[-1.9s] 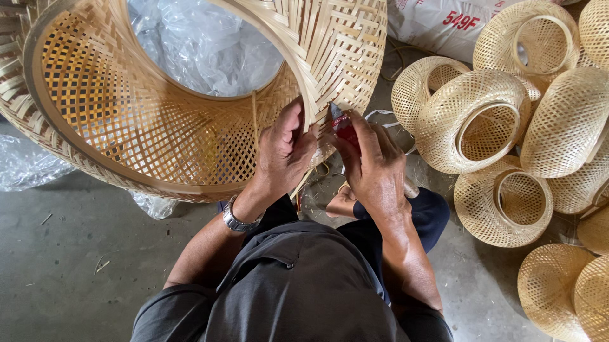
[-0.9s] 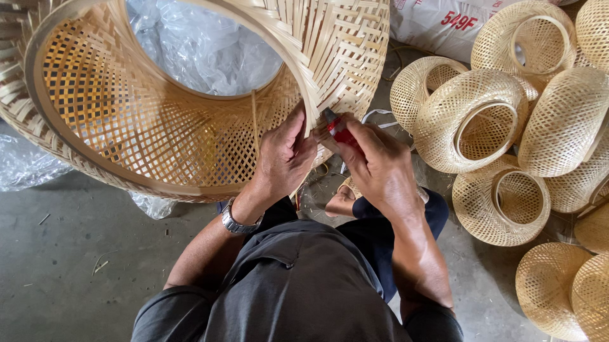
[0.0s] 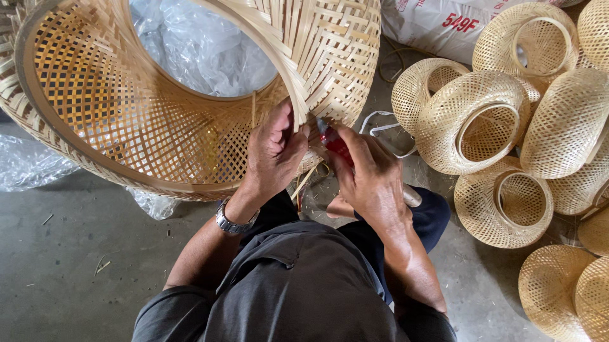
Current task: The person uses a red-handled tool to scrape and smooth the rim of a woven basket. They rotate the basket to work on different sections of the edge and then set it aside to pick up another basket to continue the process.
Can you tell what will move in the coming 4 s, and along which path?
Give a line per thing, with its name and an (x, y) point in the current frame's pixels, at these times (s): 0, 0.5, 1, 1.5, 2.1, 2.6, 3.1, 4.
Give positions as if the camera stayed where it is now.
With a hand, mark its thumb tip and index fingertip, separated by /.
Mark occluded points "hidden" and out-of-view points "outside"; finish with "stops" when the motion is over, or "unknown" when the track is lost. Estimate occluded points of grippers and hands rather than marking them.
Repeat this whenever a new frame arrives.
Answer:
small red glue bottle with pointed tip: (334, 143) (325, 132) (332, 141) (334, 147) (334, 140) (337, 120) (325, 123) (318, 126)
knife with brown handle: (409, 195) (411, 196) (403, 195) (418, 147) (429, 141) (431, 140) (424, 148) (412, 153)
left hand: (303, 129)/(306, 96) (305, 131)/(313, 97) (301, 121)/(302, 107) (300, 127)/(305, 110) (300, 126)/(301, 117) (304, 126)/(304, 121) (306, 126)/(304, 124) (301, 125)/(305, 106)
right hand: (331, 151)/(341, 124) (330, 145)/(340, 116) (325, 149)/(336, 118) (336, 151)/(319, 114) (338, 143)/(319, 107) (321, 138)/(324, 107) (313, 135)/(315, 112) (305, 134)/(311, 114)

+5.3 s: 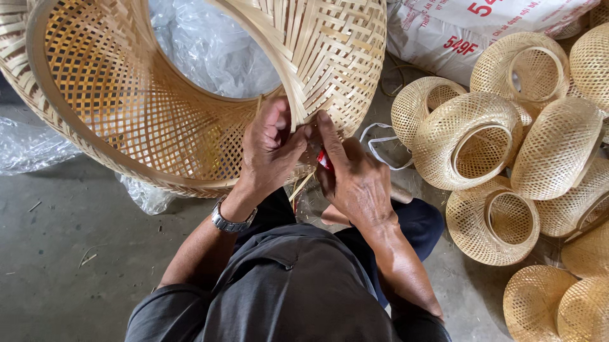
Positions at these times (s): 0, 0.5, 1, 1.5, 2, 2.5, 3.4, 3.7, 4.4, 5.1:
small red glue bottle with pointed tip: (323, 159) (322, 157) (358, 168) (362, 152) (359, 153) (356, 153) (361, 142) (361, 141) (361, 146) (360, 149)
knife with brown handle: (400, 194) (402, 185) (373, 192) (350, 197) (349, 202) (348, 203) (341, 198) (341, 199) (339, 204) (352, 213)
left hand: (307, 128)/(305, 105) (310, 127)/(309, 104) (303, 121)/(299, 104) (302, 114)/(297, 105) (313, 120)/(297, 92) (311, 120)/(287, 85) (310, 128)/(308, 100) (310, 130)/(308, 103) (320, 133)/(311, 97) (313, 135)/(313, 117)
right hand: (324, 163)/(328, 116) (322, 162)/(327, 114) (352, 149)/(356, 120) (340, 138)/(367, 106) (335, 140)/(365, 108) (333, 144)/(363, 109) (330, 133)/(375, 95) (333, 133)/(377, 92) (332, 134)/(374, 96) (329, 137)/(377, 101)

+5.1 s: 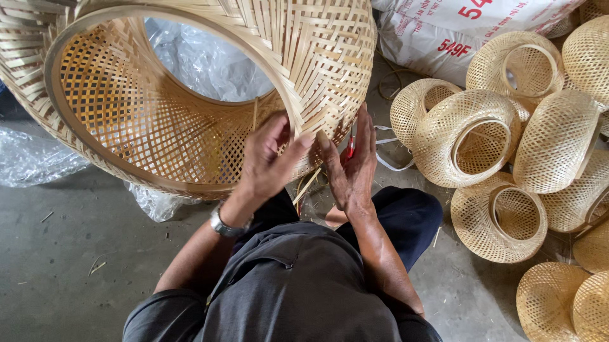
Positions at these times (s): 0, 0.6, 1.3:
knife with brown handle: (347, 209) (358, 216) hidden
left hand: (304, 135)/(303, 117) (309, 124)/(308, 105) (317, 131)/(314, 114)
right hand: (320, 135)/(364, 100) (370, 153)/(374, 132) (343, 155)/(362, 126)

